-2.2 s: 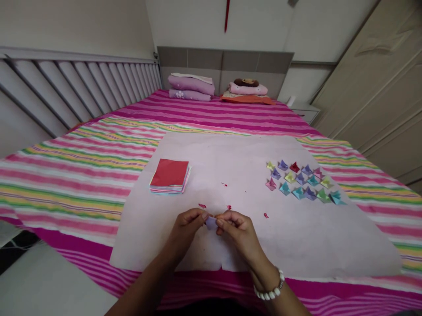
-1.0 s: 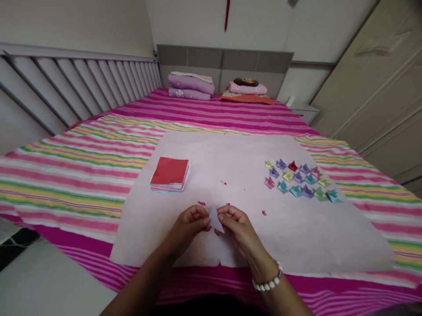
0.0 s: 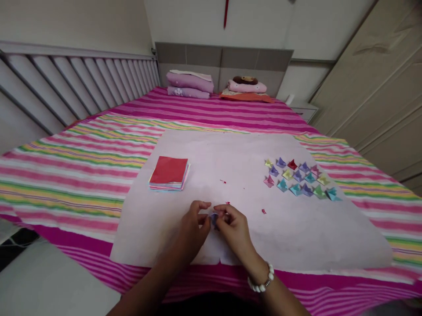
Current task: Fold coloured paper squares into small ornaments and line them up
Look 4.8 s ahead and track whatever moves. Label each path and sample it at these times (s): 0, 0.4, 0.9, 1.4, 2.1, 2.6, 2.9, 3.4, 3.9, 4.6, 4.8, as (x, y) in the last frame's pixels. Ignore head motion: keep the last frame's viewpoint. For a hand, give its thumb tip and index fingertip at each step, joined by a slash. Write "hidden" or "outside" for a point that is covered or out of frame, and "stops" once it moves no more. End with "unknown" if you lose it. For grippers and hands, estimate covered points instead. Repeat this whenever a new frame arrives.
left hand: (210, 218)/(210, 209) (209, 225)/(224, 216) (213, 216)/(207, 200) (216, 213)/(217, 217) (212, 216)/(210, 210) (213, 218)/(211, 217) (215, 219)/(212, 221) (217, 220)/(214, 223) (217, 216)/(213, 206) (214, 215)/(215, 212) (216, 218)/(221, 210)
right hand: (217, 218)/(213, 210) (220, 213)/(219, 213) (215, 214)/(215, 216) (208, 224)/(212, 230) (211, 218)/(212, 227) (215, 219)/(218, 215) (214, 221)/(216, 219) (220, 221)/(218, 219) (215, 216)/(219, 219) (217, 215)/(221, 216) (217, 219)/(224, 211)

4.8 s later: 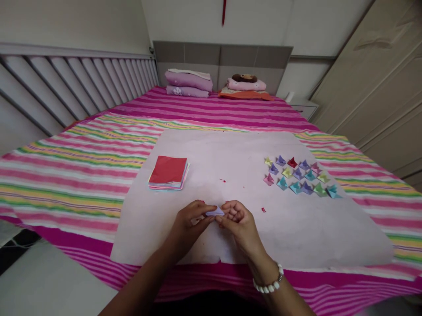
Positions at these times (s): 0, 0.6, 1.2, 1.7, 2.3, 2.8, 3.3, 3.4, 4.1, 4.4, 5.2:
small purple paper ornament: (216, 212) (215, 214) (216, 218) (215, 221) (215, 218) (218, 217) (216, 206) (217, 203) (214, 201) stops
left hand: (215, 217)/(220, 209) (213, 217)/(217, 215) (215, 218)/(208, 224) (214, 222)/(210, 231) (211, 209)/(213, 222) (213, 216)/(216, 217) (214, 206)/(215, 206) (213, 204)/(216, 204) (211, 201)/(213, 202) (210, 202)/(213, 203) (209, 199)/(209, 199)
right hand: (216, 218)/(223, 210) (215, 218)/(222, 209) (217, 218)/(220, 221) (215, 219)/(218, 228) (219, 213)/(225, 221) (219, 212)/(223, 222) (220, 201)/(221, 208) (219, 202)/(220, 200) (217, 203)/(215, 203) (214, 201)/(213, 203) (219, 201)/(219, 202)

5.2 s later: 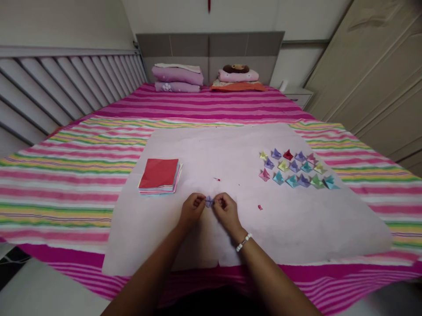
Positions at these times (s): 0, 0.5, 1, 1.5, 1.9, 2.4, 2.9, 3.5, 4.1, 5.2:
small purple paper ornament: (209, 202) (209, 202) (208, 202) (210, 203) (210, 203) (210, 203) (209, 203) (210, 202) (208, 201) (234, 174)
right hand: (215, 201)/(215, 202) (215, 202)/(215, 202) (217, 202)/(212, 204) (215, 206)/(211, 204) (215, 205)/(210, 203) (215, 205)/(210, 202) (213, 205)/(208, 202) (214, 201)/(207, 199) (213, 204)/(205, 202) (241, 182)/(235, 181)

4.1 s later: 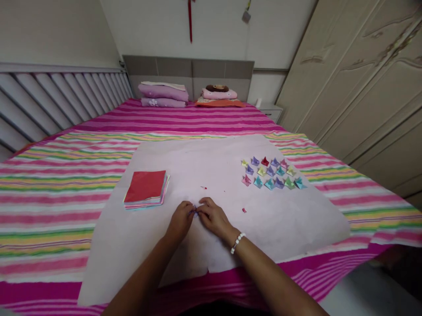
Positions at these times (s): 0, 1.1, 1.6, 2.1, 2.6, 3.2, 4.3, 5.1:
small purple paper ornament: (195, 209) (218, 183) (242, 164) (240, 159) (284, 150) (280, 156) stops
left hand: (192, 211)/(198, 212) (190, 209)/(191, 203) (189, 211)/(190, 204) (187, 214)/(188, 207) (184, 217)/(184, 209) (182, 221)/(183, 212) (158, 199)/(159, 194) (158, 199)/(157, 191)
right hand: (201, 212)/(194, 211) (227, 189)/(222, 189) (249, 168)/(244, 168) (247, 164)/(242, 165) (291, 154)/(286, 152) (283, 153)/(286, 150) (186, 206)/(180, 204) (169, 205)/(163, 195)

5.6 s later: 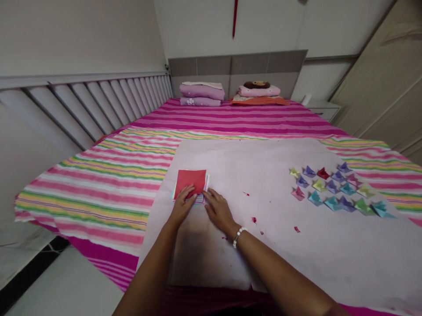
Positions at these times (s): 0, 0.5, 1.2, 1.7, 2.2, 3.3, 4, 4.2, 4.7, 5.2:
red paper square: (191, 182) (190, 182) (189, 178) (225, 206) (247, 208) (261, 216) (262, 212) (264, 208) (257, 208) (262, 220)
left hand: (196, 195)/(196, 188) (194, 193)/(197, 190) (188, 185)/(190, 183) (215, 222)/(224, 224) (224, 214)/(222, 202) (218, 220)/(224, 211) (239, 200)/(240, 197) (237, 194)/(241, 195) (243, 199)/(242, 200) (252, 212)/(251, 209)
right hand: (208, 205)/(202, 191) (208, 206)/(202, 192) (207, 203)/(204, 190) (228, 199)/(223, 199) (255, 201)/(247, 197) (264, 225)/(264, 213) (263, 209)/(260, 205) (262, 207)/(259, 203) (272, 224)/(279, 199) (272, 231)/(261, 223)

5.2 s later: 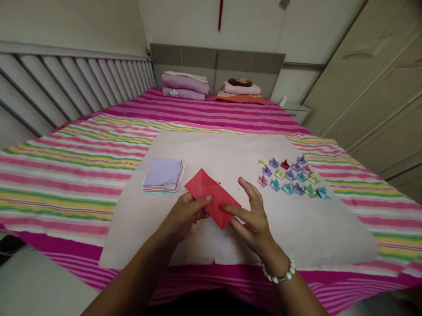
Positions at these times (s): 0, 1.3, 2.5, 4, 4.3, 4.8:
red paper square: (213, 197) (216, 202) (217, 216) (218, 211) (215, 211) (212, 212)
left hand: (214, 195)/(215, 194) (217, 206)/(216, 209) (211, 213)/(211, 206) (211, 209)/(210, 205) (215, 206)/(214, 202) (203, 214)/(210, 204)
right hand: (231, 212)/(220, 204) (219, 209)/(223, 209) (223, 205)/(225, 201) (217, 211)/(217, 203) (214, 212)/(212, 204) (220, 214)/(213, 206)

